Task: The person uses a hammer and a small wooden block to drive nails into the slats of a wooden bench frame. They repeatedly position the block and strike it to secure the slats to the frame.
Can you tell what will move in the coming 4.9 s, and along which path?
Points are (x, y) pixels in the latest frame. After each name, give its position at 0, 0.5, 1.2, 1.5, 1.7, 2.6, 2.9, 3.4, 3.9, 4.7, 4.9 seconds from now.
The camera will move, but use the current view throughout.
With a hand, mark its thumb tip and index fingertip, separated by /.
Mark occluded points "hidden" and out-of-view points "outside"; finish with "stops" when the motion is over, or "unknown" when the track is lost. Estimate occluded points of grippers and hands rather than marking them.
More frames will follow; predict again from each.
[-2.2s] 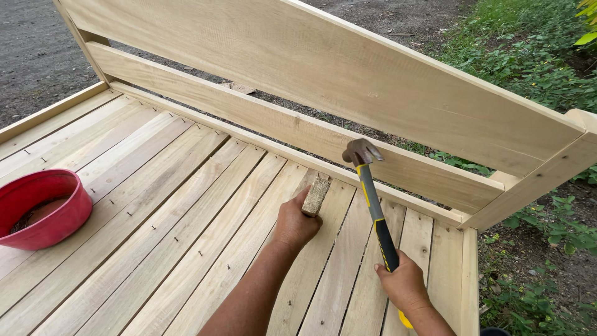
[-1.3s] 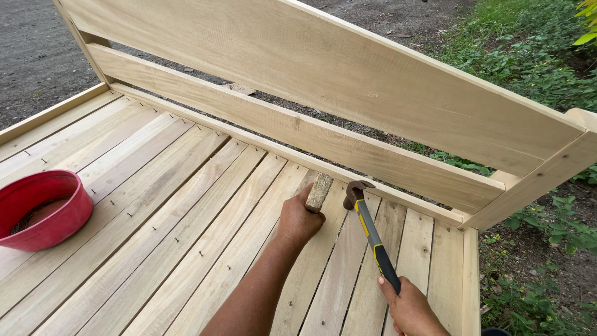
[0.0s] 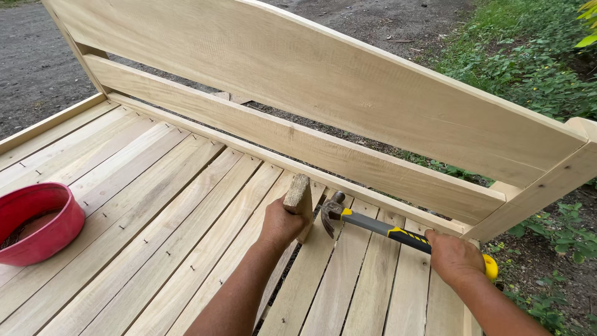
claw hammer with yellow and black handle: (392, 231) (394, 234) (391, 235) (396, 243) (388, 235) (383, 237) (379, 246) (369, 242) (382, 218) (364, 228) (365, 239)
small wooden block: (300, 201) (301, 200) (299, 199) (300, 198) (301, 199) (310, 193) (310, 193) (309, 192) (315, 194) (309, 195) (289, 207)
left hand: (305, 213)/(299, 204) (305, 213)/(300, 205) (306, 215)/(300, 200) (306, 214)/(301, 202) (306, 213)/(301, 202) (312, 211)/(310, 189) (311, 212)/(309, 187) (309, 211)/(308, 190) (313, 214)/(310, 186) (309, 212)/(306, 188) (300, 219)/(293, 204)
right hand: (441, 252)/(431, 242) (443, 252)/(437, 248) (442, 250)/(430, 244) (443, 254)/(432, 245) (430, 267)/(426, 254) (385, 272)/(396, 271) (382, 288)/(392, 292) (370, 278)/(386, 278) (381, 261)/(396, 263) (367, 264)/(382, 269) (367, 275)/(382, 279)

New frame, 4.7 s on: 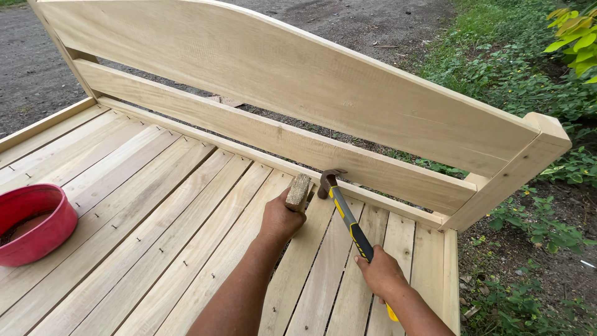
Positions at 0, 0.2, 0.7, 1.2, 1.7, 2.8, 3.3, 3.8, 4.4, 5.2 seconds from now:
claw hammer with yellow and black handle: (353, 226) (354, 237) (352, 249) (356, 250) (357, 252) (337, 232) (339, 215) (334, 216) (345, 207) (327, 230)
small wooden block: (298, 195) (280, 207) (312, 217) (256, 183) (232, 179) (298, 181) (284, 171) (285, 176) (284, 177) (284, 182)
left hand: (300, 211)/(296, 188) (290, 218)/(283, 204) (324, 224)/(316, 193) (270, 187)/(260, 178) (230, 167)/(221, 167) (292, 197)/(300, 182) (284, 185)/(284, 179) (283, 192)/(282, 187) stops
right hand: (356, 260)/(371, 265) (357, 271)/(371, 275) (355, 286)/(370, 289) (357, 286)/(373, 289) (359, 291)/(375, 291) (338, 278)/(353, 270) (336, 266)/(353, 261) (343, 268)/(359, 261) (347, 261)/(362, 250) (332, 273)/(339, 269)

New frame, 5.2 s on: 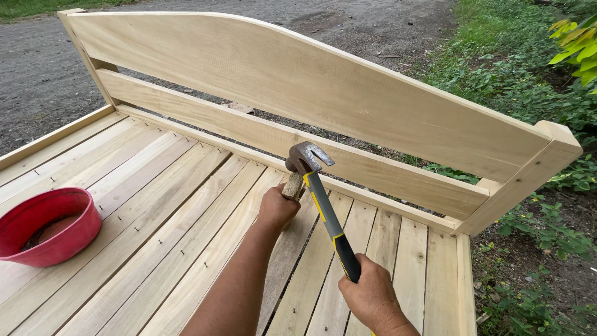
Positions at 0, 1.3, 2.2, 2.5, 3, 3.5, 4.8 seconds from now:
claw hammer with yellow and black handle: (338, 235) (349, 240) (349, 252) (345, 251) (346, 251) (356, 259) (360, 212)
left hand: (294, 202)/(295, 190) (292, 206)/(291, 199) (290, 209)/(288, 203) (289, 204)/(285, 200) (289, 206)/(287, 202) (289, 209)/(288, 201) (296, 216)/(297, 209)
right hand: (343, 278)/(350, 274) (346, 275)/(359, 277) (346, 289)/(359, 295) (341, 289)/(355, 293) (344, 288)/(357, 290) (355, 298)/(366, 297) (358, 244)/(370, 245)

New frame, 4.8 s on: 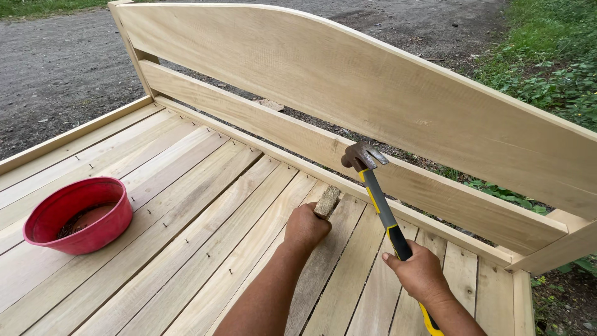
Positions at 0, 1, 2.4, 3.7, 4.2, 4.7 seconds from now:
claw hammer with yellow and black handle: (391, 225) (390, 239) (380, 266) (367, 284) stops
small wooden block: (326, 203) (325, 202) (325, 197) (329, 225) (293, 182) (275, 177)
left hand: (323, 223)/(324, 216) (322, 220)/(323, 214) (321, 215)/(320, 210) (339, 234)/(330, 207) (305, 187)/(292, 166) (280, 172)/(268, 161)
right hand: (386, 259)/(399, 261) (386, 270)/(398, 273) (376, 304)/(386, 311) (369, 324)/(381, 324) (368, 325)/(380, 324) (366, 331)/(377, 328)

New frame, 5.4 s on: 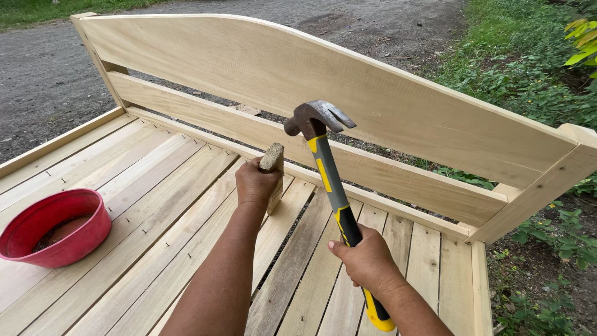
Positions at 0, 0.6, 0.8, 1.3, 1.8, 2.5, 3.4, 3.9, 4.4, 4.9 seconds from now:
claw hammer with yellow and black handle: (341, 208) (331, 222) (333, 219) (320, 228) (339, 251) (342, 267) (335, 233) (341, 243) (345, 233) (349, 232)
small wooden block: (273, 172) (276, 177) (273, 182) (271, 184) (273, 184) (278, 196) (277, 198) (280, 197) (287, 178) (283, 192)
left hand: (281, 169)/(273, 161) (286, 184)/(276, 171) (279, 185)/(270, 171) (276, 190)/(268, 177) (278, 192)/(268, 177) (283, 170)/(267, 167) (276, 185)/(271, 183) (276, 185)/(272, 182) (288, 182)/(283, 180) (289, 182)/(281, 177)
right hand: (328, 243)/(342, 247) (329, 261)/(343, 261) (320, 255)/(335, 261) (313, 267)/(326, 268) (348, 291)/(354, 285) (352, 307)/(358, 303) (340, 283)/(353, 283) (354, 295)/(363, 289) (351, 278)/(364, 273) (350, 283)/(361, 285)

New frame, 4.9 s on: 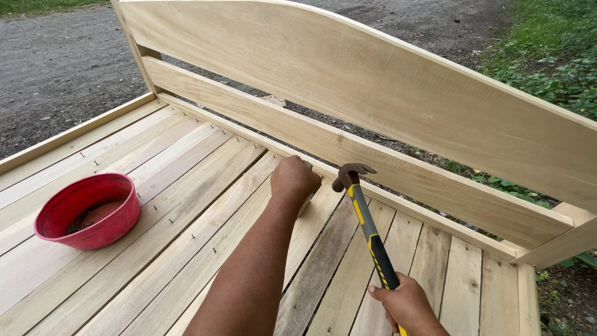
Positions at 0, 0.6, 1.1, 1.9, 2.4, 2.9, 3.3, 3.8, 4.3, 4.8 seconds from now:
claw hammer with yellow and black handle: (372, 236) (379, 208) (352, 220) (353, 258) (352, 266) (378, 220) (369, 229) (367, 224) (366, 224) (373, 224)
small wooden block: (307, 189) (294, 183) (300, 181) (303, 191) (309, 169) (308, 164) (312, 164) (312, 163) stops
left hand: (314, 180)/(306, 174) (301, 175)/(292, 174) (303, 177)/(296, 169) (306, 181)/(298, 174) (315, 176)/(305, 175) (312, 175)/(304, 171) (314, 176)/(309, 175) stops
right hand: (370, 289)/(382, 292) (367, 267)/(389, 282) (355, 276)/(368, 276) (367, 314)/(375, 302) (363, 317)/(376, 314) (376, 266)/(388, 271) (370, 274)/(382, 278) (371, 268)/(384, 271) (369, 269)/(380, 271) (371, 271)/(384, 276)

